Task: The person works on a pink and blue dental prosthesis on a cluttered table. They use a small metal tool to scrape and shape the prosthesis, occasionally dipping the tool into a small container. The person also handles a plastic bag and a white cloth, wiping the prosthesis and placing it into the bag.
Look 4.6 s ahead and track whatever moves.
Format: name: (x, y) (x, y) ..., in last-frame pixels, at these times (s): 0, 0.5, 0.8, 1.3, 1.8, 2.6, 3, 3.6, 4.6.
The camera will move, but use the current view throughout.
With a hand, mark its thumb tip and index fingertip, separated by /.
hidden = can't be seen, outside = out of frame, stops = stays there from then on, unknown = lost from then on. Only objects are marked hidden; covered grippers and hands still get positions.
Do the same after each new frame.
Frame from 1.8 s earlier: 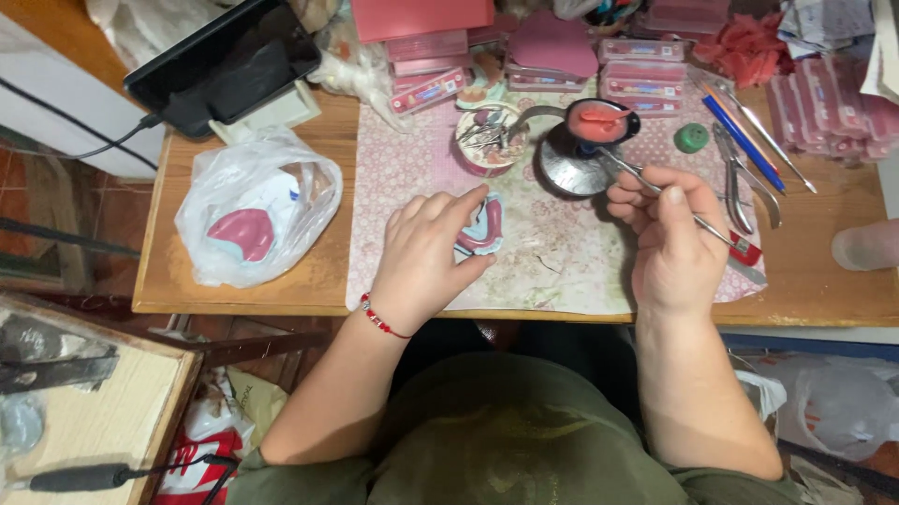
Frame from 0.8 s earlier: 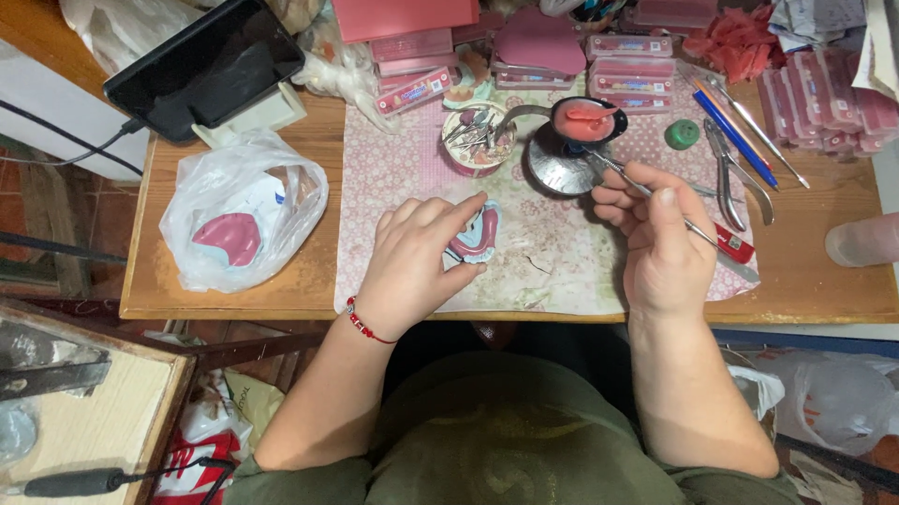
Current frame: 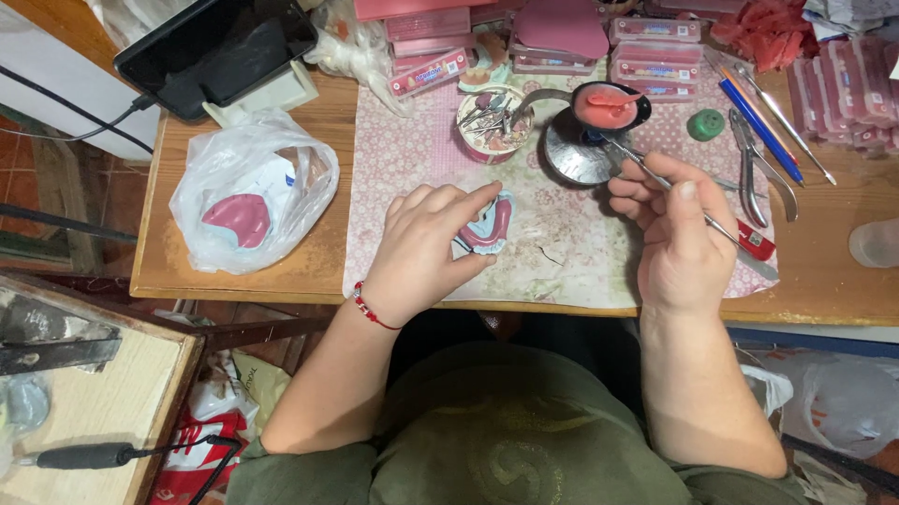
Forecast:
blue dental cast with pink wax rim: (487, 224) (485, 225) (488, 227) (488, 225) (488, 227) (487, 226) (487, 224) (486, 224) (480, 244)
thin metal wax knife: (670, 187) (670, 187) (671, 187) (670, 187) (666, 188) (570, 276) (579, 282) (667, 232) (659, 197)
left hand: (488, 261)/(497, 189) (490, 260)/(495, 191) (487, 263)/(498, 192) (487, 263)/(498, 192) (489, 262)/(497, 193) (488, 263)/(495, 192) (490, 263)/(494, 192) (493, 263)/(493, 191) (451, 285)/(486, 202)
right hand: (686, 184)/(653, 158) (682, 182)/(654, 164) (687, 185)/(654, 159) (684, 185)/(654, 160) (680, 192)/(656, 164) (552, 260)/(535, 255) (563, 269)/(542, 267) (664, 208)/(641, 202) (665, 191)/(644, 171)

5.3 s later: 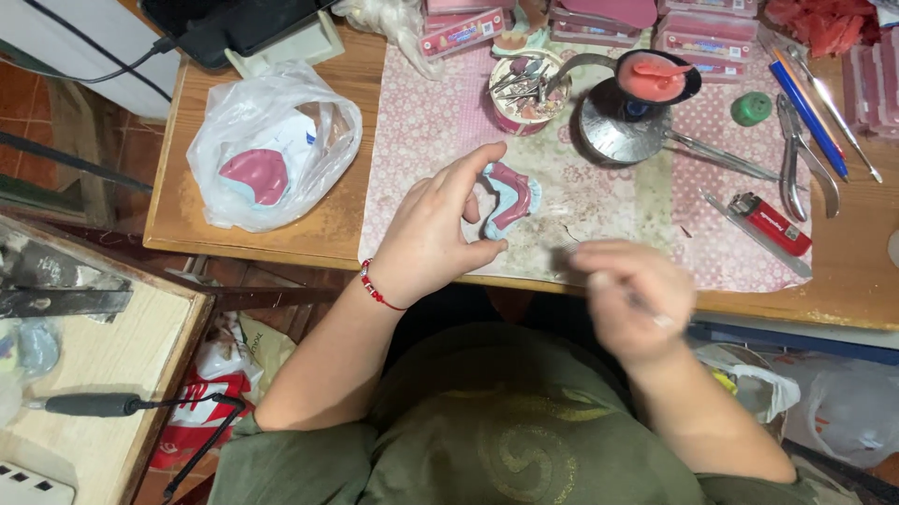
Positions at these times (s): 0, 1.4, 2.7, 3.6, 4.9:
blue dental cast with pink wax rim: (510, 198) (509, 197) (505, 200) (508, 202) (443, 178)
thin metal wax knife: (625, 289) (569, 288) (835, 129) (840, 160) (840, 160)
metal wax spatula with thick handle: (735, 159) (735, 159) (735, 159) (735, 159) (796, 244)
left hand: (497, 249)/(496, 149) (500, 249)/(495, 151) (499, 247)/(499, 148) (503, 252)/(499, 149) (472, 228)/(439, 111)
right hand: (591, 275)/(580, 263) (552, 279)/(535, 271) (802, 146)/(812, 155) (758, 234)/(763, 215) (781, 240)/(778, 224)

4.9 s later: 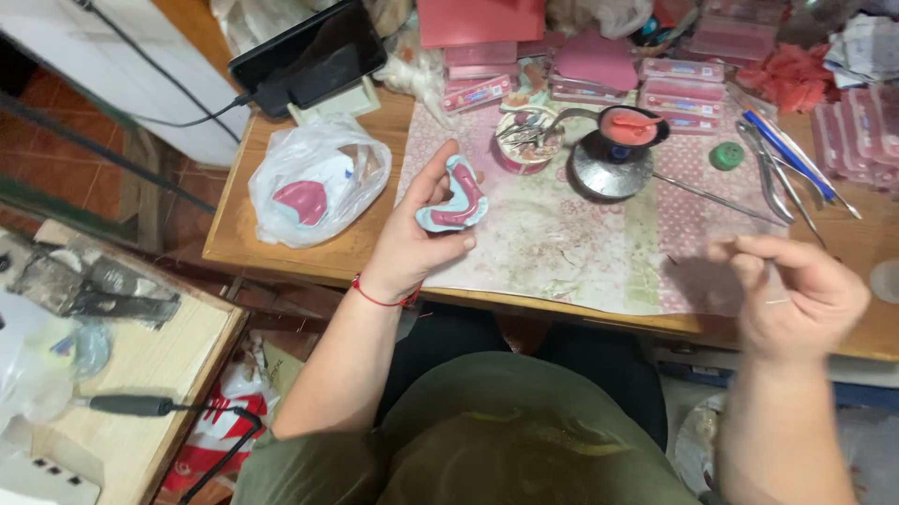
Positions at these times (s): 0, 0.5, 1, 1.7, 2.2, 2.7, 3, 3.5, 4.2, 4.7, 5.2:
blue dental cast with pink wax rim: (455, 198) (517, 143) (518, 124) (540, 148) (543, 148) (548, 167) (544, 165) (543, 154) stops
metal wax spatula with thick handle: (759, 260) (711, 177) (713, 183) stops
left hand: (478, 239)/(453, 146) (528, 204)/(530, 72) (540, 172)/(521, 57) (544, 188)/(555, 87) (541, 189)/(554, 86) (527, 203)/(573, 117) (526, 202)/(571, 120) (540, 194)/(566, 99) (541, 191)/(555, 92) stops
right hand: (744, 255)/(744, 243) (719, 169)/(689, 158) (712, 176)/(693, 166) (706, 182)/(695, 170) (707, 180)/(695, 168) (709, 177)/(693, 168) (709, 176)/(694, 169) (710, 176)/(693, 168) stops

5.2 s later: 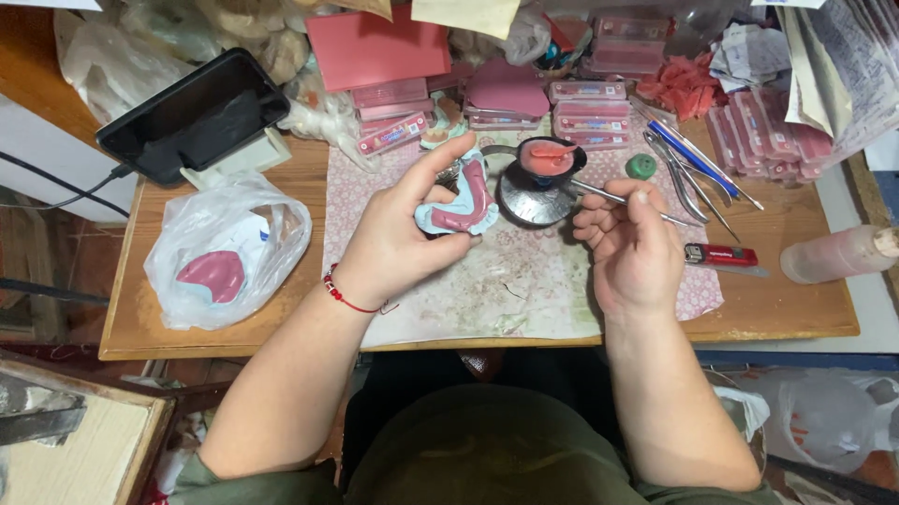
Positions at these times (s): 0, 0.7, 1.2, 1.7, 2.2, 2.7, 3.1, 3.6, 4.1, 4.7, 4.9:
left hand: (465, 240)/(472, 141) (467, 241)/(479, 144) (462, 244)/(488, 156) stops

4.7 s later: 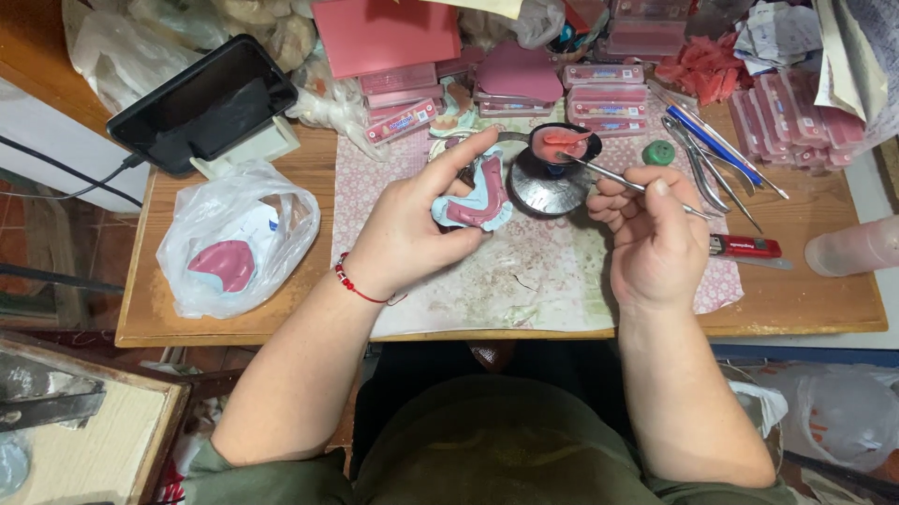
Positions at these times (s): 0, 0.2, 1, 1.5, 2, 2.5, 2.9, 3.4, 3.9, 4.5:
blue dental cast with pink wax rim: (476, 195) (477, 195) (477, 195) (479, 197) (485, 208) stops
metal wax spatula with thick handle: (636, 187) (636, 187) (637, 188) (638, 186) (592, 234) (597, 230) (607, 216) (639, 182) (636, 183) (592, 230)
left hand: (474, 233)/(491, 137) (477, 233)/(494, 139) (477, 234)/(495, 138) (473, 237)/(496, 140) (483, 244)/(504, 149) (480, 250)/(511, 158) (475, 249)/(515, 162) (480, 245)/(507, 152) stops
right hand: (655, 182)/(634, 178) (655, 184)/(634, 180) (655, 185)/(634, 179) (661, 190)/(642, 180) (608, 234)/(590, 228) (602, 231)/(590, 224) (622, 220)/(606, 210) (664, 175)/(643, 173) (658, 178)/(640, 178) (605, 233)/(592, 225)

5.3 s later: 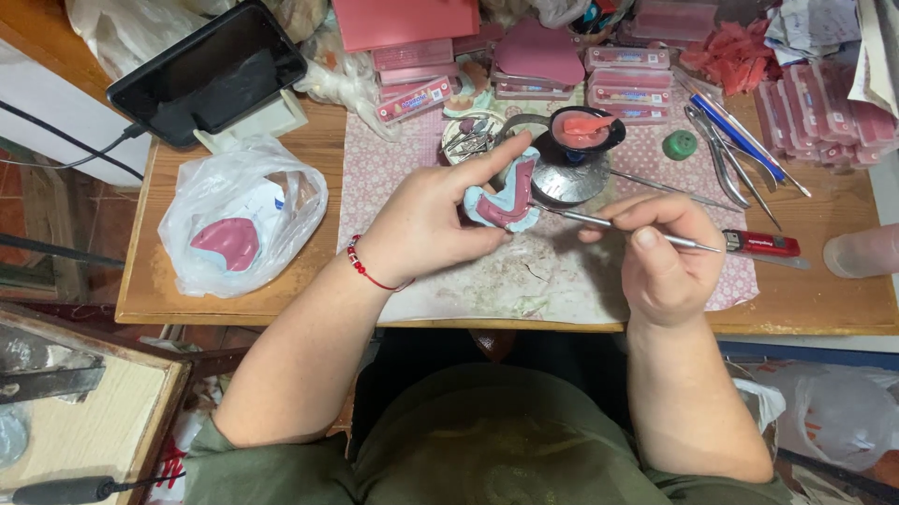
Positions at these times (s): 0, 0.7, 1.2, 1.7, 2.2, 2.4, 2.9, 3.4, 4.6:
metal wax spatula with thick handle: (627, 227) (667, 174) (666, 175) (664, 177) (633, 214) (608, 231) (605, 240) (607, 243) (627, 233)
right hand: (638, 232)/(625, 224) (694, 166)/(667, 165) (690, 168)/(664, 167) (689, 168)/(663, 167) (659, 214)/(634, 207) (623, 234)/(607, 224) (618, 249)/(604, 238) (618, 251)/(604, 239) (634, 236)/(627, 227)

